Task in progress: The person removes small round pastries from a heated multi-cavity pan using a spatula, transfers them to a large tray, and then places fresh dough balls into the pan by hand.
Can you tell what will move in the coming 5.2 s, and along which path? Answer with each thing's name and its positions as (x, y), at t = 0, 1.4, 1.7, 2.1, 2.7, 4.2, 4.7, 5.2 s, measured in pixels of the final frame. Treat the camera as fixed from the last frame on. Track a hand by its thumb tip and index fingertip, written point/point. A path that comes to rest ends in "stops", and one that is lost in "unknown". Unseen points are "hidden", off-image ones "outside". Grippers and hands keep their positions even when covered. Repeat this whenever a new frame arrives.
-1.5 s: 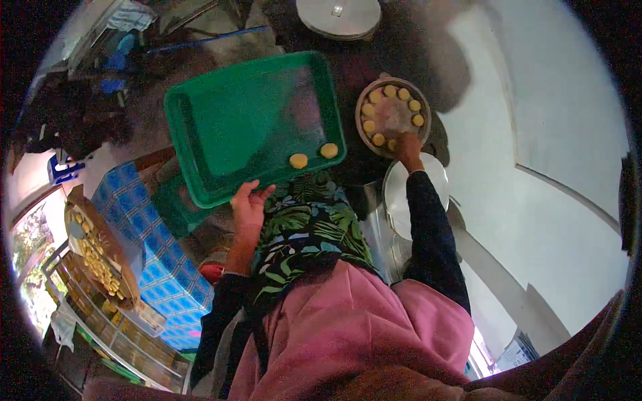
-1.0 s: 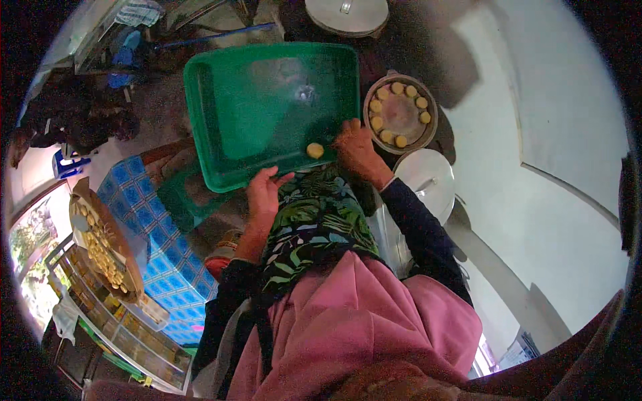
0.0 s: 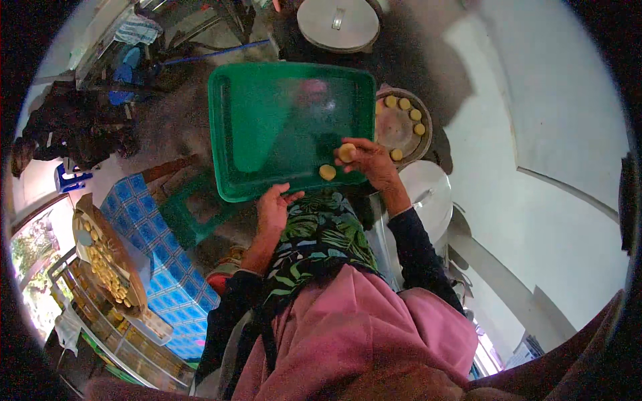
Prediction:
large dark green plastic tray: (291, 128) (274, 131) (276, 129) (267, 124) (267, 130) (247, 123) (228, 134) (220, 139)
yellow dough ball: (347, 152) (343, 150) (354, 145) (415, 147) (407, 150) hidden hidden hidden
yellow dough ball: (327, 172) (327, 172) (327, 172) (327, 172) (327, 172) hidden hidden (230, 176)
left hand: (283, 187)/(280, 178) (271, 188)/(270, 181) (272, 187)/(270, 180) (262, 186)/(259, 176) (262, 187)/(260, 179) (261, 179)/(256, 177) (246, 185)/(244, 182) (238, 188)/(236, 180)
right hand: (354, 150)/(345, 142) (358, 143)/(348, 138) (371, 142)/(361, 133) (415, 142)/(417, 136) (412, 146)/(414, 143) (316, 129)/(314, 126) (290, 141)/(292, 135) (285, 137)/(285, 131)

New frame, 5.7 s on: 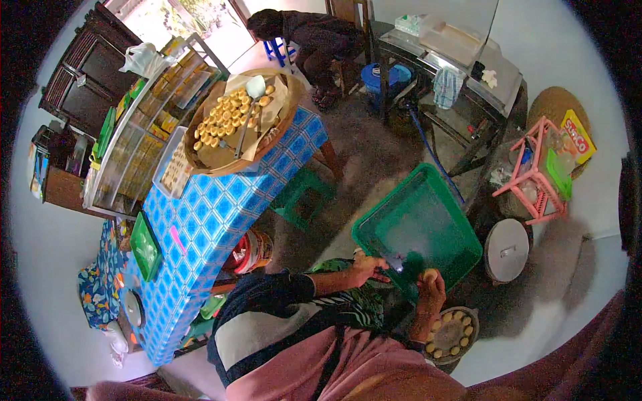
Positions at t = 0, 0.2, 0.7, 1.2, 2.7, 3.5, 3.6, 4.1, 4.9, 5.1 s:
large dark green plastic tray: (418, 234) (417, 235) (412, 238) (409, 236) (415, 249) (426, 259) (425, 258) (419, 255) (407, 251) (401, 247)
yellow dough ball: (430, 275) (429, 277) (423, 278) (422, 278) (430, 292) (459, 360) (460, 358) (449, 344) (455, 328) (456, 327)
left hand: (381, 262)/(384, 257) (382, 264)/(385, 258) (378, 268)/(378, 265) (378, 266)/(379, 259) (384, 273)/(384, 265) (384, 270)/(386, 266) (383, 269)/(385, 265) (374, 273)/(379, 264) (365, 271)/(367, 262) (358, 269)/(361, 261)
right hand: (434, 277)/(435, 270) (435, 280)/(436, 271) (424, 283)/(427, 271) (430, 281)/(431, 271) (428, 295)/(437, 288) (459, 361)/(460, 358) (459, 359)/(461, 356) (447, 340)/(453, 340) (452, 326)/(457, 326) (451, 324)/(458, 323)

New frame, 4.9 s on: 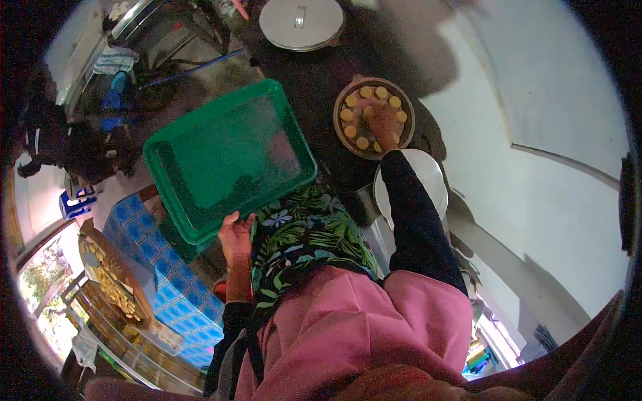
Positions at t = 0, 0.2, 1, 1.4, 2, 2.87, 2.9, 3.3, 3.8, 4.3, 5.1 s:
large dark green plastic tray: (230, 159) (225, 165) (214, 147) (219, 146) (208, 151) (215, 146) (215, 147) (222, 142) stops
yellow dough ball: (362, 142) (362, 142) (362, 144) (369, 127) stops
yellow dough ball: (395, 102) (395, 102) (395, 102) (395, 102) (392, 102) (382, 107) stops
yellow dough ball: (401, 116) (401, 116) (401, 116) (401, 116) (398, 116) (393, 116) (391, 117) (384, 122) stops
yellow dough ball: (381, 92) (381, 92) (381, 92) (381, 92) (381, 92) (381, 92) (381, 92) (381, 92) (381, 92) (380, 94) (402, 118)
left hand: (234, 218)/(229, 209) (233, 221)/(228, 214) (216, 203)/(212, 194) (218, 201)/(213, 192) (210, 205)/(209, 201) (214, 201)/(210, 191) (215, 201)/(210, 192) (218, 197)/(218, 191) stops
right hand: (368, 114)/(372, 107) (365, 114)/(369, 105) (361, 142)/(367, 137) (371, 126)/(375, 121) (395, 108)/(400, 104) (397, 122)/(402, 118) (396, 123)/(401, 120) (400, 133)/(405, 130) (391, 129)/(393, 125) (391, 109)/(388, 95) (401, 131)/(404, 124)

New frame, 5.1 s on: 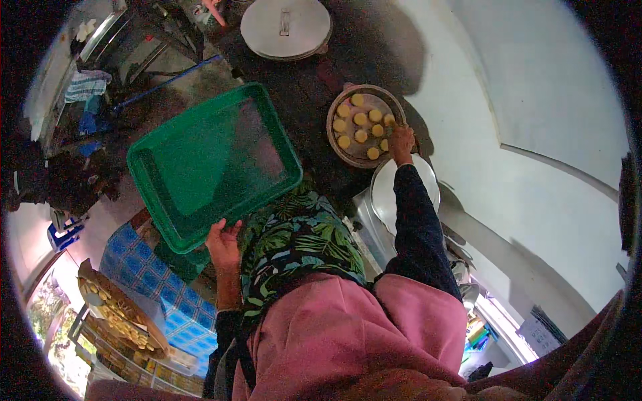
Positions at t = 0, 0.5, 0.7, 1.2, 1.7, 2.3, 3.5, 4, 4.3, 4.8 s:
large dark green plastic tray: (215, 165) (215, 167) (212, 170) (216, 167) (215, 170) stops
left hand: (219, 227)/(214, 220) (224, 227)/(215, 218) (221, 228)/(215, 220) (223, 224)/(218, 216) (224, 226)/(219, 218) (222, 228)/(217, 219) (228, 232)/(221, 222) (227, 235)/(225, 228) (228, 232)/(224, 223) (227, 230)/(219, 221)
right hand: (388, 132)/(389, 125) (370, 115)/(364, 102) (369, 115)/(359, 100) (370, 113)/(363, 99) (354, 114)/(354, 103) (348, 116)/(348, 107) (381, 142)/(385, 140) (373, 149)/(378, 145) (370, 143)/(375, 138) (347, 147)/(346, 139)

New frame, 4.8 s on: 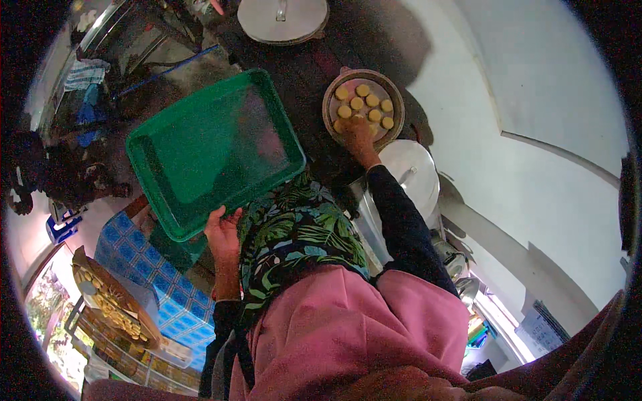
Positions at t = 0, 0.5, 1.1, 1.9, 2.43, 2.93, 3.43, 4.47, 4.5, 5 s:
large dark green plastic tray: (216, 152) (216, 154) (207, 170) (179, 208) (144, 229) (173, 360) (237, 370) (227, 365) (227, 365) (218, 353)
yellow dough ball: (340, 125) (355, 139) hidden hidden hidden hidden hidden hidden hidden hidden
left hand: (221, 211)/(214, 202) (222, 211)/(217, 201) (224, 228)/(222, 222) (217, 249)/(208, 240) (189, 304)/(173, 289) (218, 362)/(220, 361) (264, 364)/(265, 363) (256, 363)/(257, 362) (257, 363)/(257, 361) (244, 350)/(243, 350)
right hand: (348, 132)/(348, 124) (358, 140)/(356, 132) (356, 132)/(359, 117) (312, 136)/(317, 132) (234, 219)/(242, 218) (238, 246)/(236, 243) (236, 222)/(236, 208) (231, 271)/(230, 263) (231, 270)/(230, 262) (222, 261)/(223, 255)

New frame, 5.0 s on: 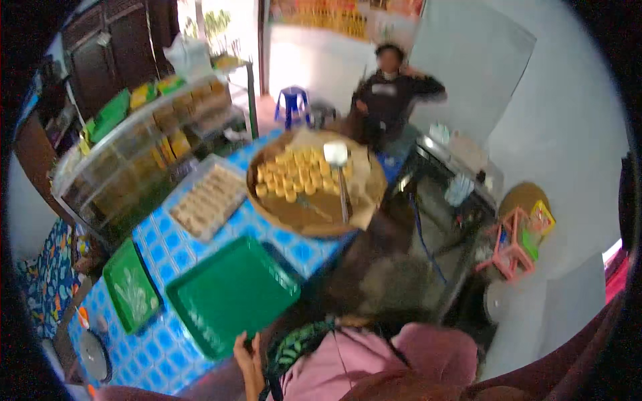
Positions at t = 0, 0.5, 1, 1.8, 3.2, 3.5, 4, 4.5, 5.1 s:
large dark green plastic tray: (233, 296) (231, 299) (188, 354) (183, 302) (191, 258) (158, 256) (188, 233) stops
clear paper-lined plastic container: (209, 198) (209, 198) (201, 197) (192, 241) (213, 280) (177, 280) (204, 256) stops
round bamboo tray of baked pastries: (315, 182) (315, 182) (315, 182) (315, 182) (315, 182) (315, 182) (315, 182) (311, 184) (277, 172)
left hand: (249, 337)/(244, 334) (241, 341)/(244, 341) (231, 396)/(234, 399) (182, 350)/(186, 349) (219, 298)/(225, 296) (188, 306)/(192, 306) (244, 271)/(246, 271) (266, 216)/(268, 215) (239, 208)/(239, 203)
right hand: (338, 312)/(341, 312) (303, 268)/(303, 268) (217, 214)/(221, 208) (233, 226)/(231, 227) (243, 244)/(252, 252) (223, 238)/(223, 244) (352, 247)/(345, 248) (379, 191)/(371, 190) (333, 170)/(330, 171)

